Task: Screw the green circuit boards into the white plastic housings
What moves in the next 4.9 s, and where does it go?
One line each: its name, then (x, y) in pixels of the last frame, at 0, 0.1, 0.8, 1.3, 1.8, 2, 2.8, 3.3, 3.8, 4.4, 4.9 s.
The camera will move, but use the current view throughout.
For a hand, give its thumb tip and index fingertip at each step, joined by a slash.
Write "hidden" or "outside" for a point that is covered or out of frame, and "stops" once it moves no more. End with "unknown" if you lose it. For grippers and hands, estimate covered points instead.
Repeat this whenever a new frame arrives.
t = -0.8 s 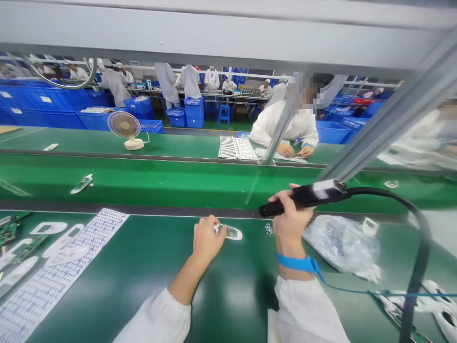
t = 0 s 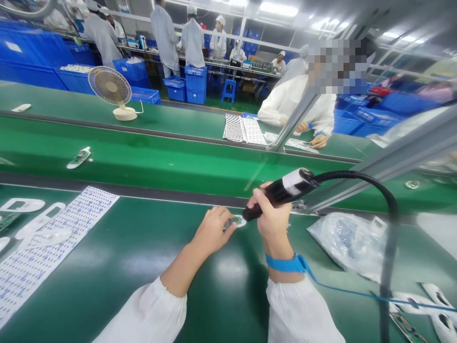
black electric screwdriver: (280, 192) (277, 192) (271, 189) (343, 209) (357, 211) (357, 211) (371, 215) (363, 213) (370, 215) (376, 218) (369, 215)
white housing with green circuit board: (233, 222) (233, 223) (233, 223) (232, 193) (243, 161) (245, 161) (279, 162) (297, 163) (306, 162) (317, 163) (318, 167)
left hand: (234, 224)/(233, 221) (234, 224)/(234, 222) (233, 224)/(233, 221) (232, 194)/(232, 192) (243, 163)/(240, 153) (237, 167)/(235, 159) (253, 162)/(251, 164) (194, 162)/(195, 165) (268, 165)/(265, 168) (276, 165)/(275, 167) (212, 155)/(212, 153)
right hand: (254, 188)/(261, 188) (250, 189)/(259, 191) (242, 191)/(252, 195) (341, 193)/(335, 199) (347, 192)/(335, 198) (348, 192)/(335, 196) (361, 196)/(349, 200) (352, 193)/(344, 200) (358, 194)/(347, 199) (364, 197)/(353, 202) (358, 196)/(351, 203)

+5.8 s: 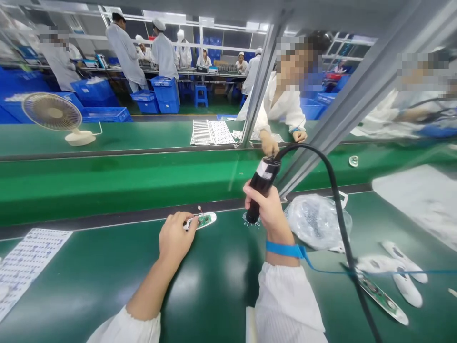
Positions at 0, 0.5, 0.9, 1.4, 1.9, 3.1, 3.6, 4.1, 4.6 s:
black electric screwdriver: (261, 189) (272, 185) (277, 184) (276, 184) (275, 184) (269, 185) (237, 187) (230, 189) (226, 189)
left hand: (194, 216)/(193, 219) (232, 227)/(232, 222) (236, 221)/(237, 223) (242, 223)/(237, 225) (240, 222)/(236, 222) (230, 223)/(225, 217) (209, 227)/(207, 224) stops
right hand: (243, 187)/(245, 188) (256, 178)/(258, 180) (262, 178)/(263, 179) (260, 182)/(260, 181) (261, 184)/(259, 182) (250, 187)/(250, 182) (213, 191)/(220, 186) (205, 195)/(213, 191) (201, 199)/(212, 199)

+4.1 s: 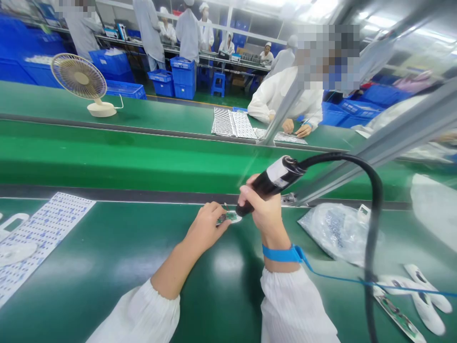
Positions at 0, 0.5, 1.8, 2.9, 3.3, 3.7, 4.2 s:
black electric screwdriver: (268, 184) (263, 184) (287, 183) (276, 184) (335, 197) (296, 187) (296, 186)
white housing with green circuit board: (228, 218) (229, 218) (221, 148) (252, 151) stops
left hand: (227, 219)/(226, 217) (228, 219)/(226, 218) (213, 146)/(206, 148) (215, 204)/(212, 208) (222, 208)/(218, 214) (223, 208)/(220, 216) (233, 220)/(233, 216)
right hand: (240, 186)/(247, 183) (235, 189)/(245, 192) (294, 169)/(281, 168) (276, 173)/(272, 174) (317, 184)/(323, 189) (286, 184)/(292, 183) (285, 183)/(287, 175)

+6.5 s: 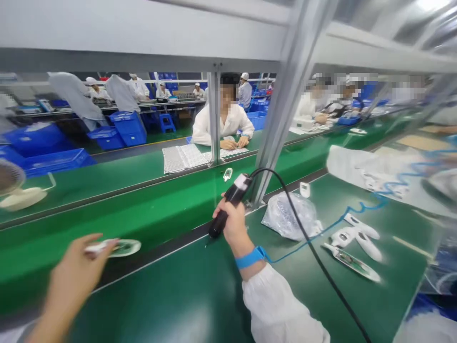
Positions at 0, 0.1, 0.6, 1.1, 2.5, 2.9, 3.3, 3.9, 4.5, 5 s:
black electric screwdriver: (230, 206) (233, 203) (226, 204) (229, 202) (230, 203) (231, 203) (229, 204) (229, 204) (199, 219) (197, 223)
white housing with green circuit board: (114, 249) (154, 253) (185, 269) (190, 265) (199, 271) (196, 275) (192, 282) (180, 278) stops
left hand: (128, 237)/(117, 239) (146, 243)/(140, 244) (179, 262)/(182, 263) (184, 256)/(185, 263) (190, 260)/(192, 269) (194, 274)/(193, 269) (199, 285)/(196, 276) (196, 276)/(189, 274) (193, 271)/(188, 276) (193, 271)/(188, 276)
right hand: (221, 202)/(223, 195) (223, 202)/(226, 195) (214, 209)/(215, 199) (216, 207)/(218, 198) (218, 206)/(219, 197) (217, 206)/(219, 198) (216, 208)/(218, 199) (216, 209)/(219, 200) (179, 238)/(183, 226) (175, 242)/(180, 231)

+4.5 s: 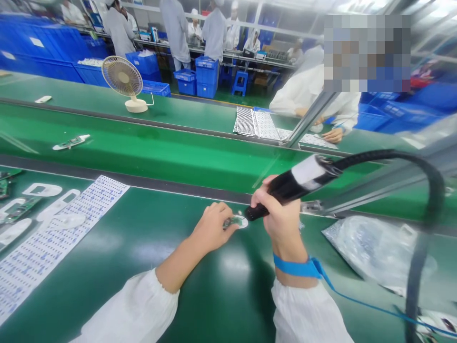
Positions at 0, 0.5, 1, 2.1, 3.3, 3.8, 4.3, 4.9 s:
black electric screwdriver: (291, 186) (283, 188) (274, 188) (275, 192) (340, 198) (345, 197) (375, 201) (403, 213)
white housing with green circuit board: (235, 222) (237, 223) (236, 222) (236, 222) (236, 169) (248, 169) stops
white housing with green circuit board: (71, 143) (71, 143) (71, 143) (71, 143) (71, 143) (71, 143) (190, 148) (246, 225)
left hand: (236, 224)/(231, 224) (236, 224)/(230, 224) (236, 224)/(230, 224) (236, 224)/(233, 223) (250, 167)/(245, 161) (183, 145)/(182, 147) (187, 157)/(180, 150) (255, 176)/(253, 172)
right hand: (258, 191)/(267, 183) (249, 193)/(257, 186) (241, 193)/(252, 193) (240, 206)/(251, 198) (342, 181)/(341, 185) (346, 183)/(332, 184) (366, 181)/(354, 187) (395, 191)/(379, 196)

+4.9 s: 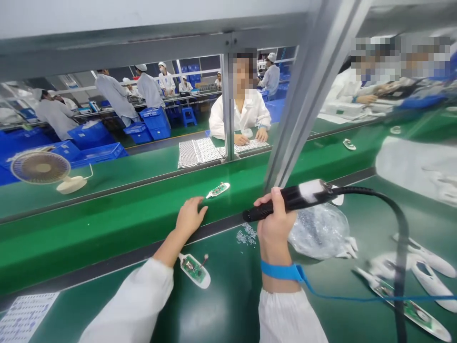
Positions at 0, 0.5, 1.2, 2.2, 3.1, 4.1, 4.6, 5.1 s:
black electric screwdriver: (289, 201) (297, 202) (295, 201) (244, 210) (197, 228) (191, 226) (189, 229) (219, 213)
white housing with green circuit board: (218, 191) (226, 188) (246, 185) (246, 185) hidden hidden hidden hidden
left hand: (204, 207)/(203, 202) (221, 191)/(220, 195) (218, 190)/(222, 189) (192, 264)/(197, 256) (202, 268)/(207, 269) (203, 270)/(199, 263) (203, 269)/(199, 264) (199, 266)/(198, 259)
right hand: (275, 187)/(275, 192) (282, 187)/(279, 191) (283, 188)/(279, 192) (226, 206)/(232, 207) (179, 234)/(187, 227) (167, 241)/(177, 234) (165, 251)/(179, 244) (203, 219)/(208, 212)

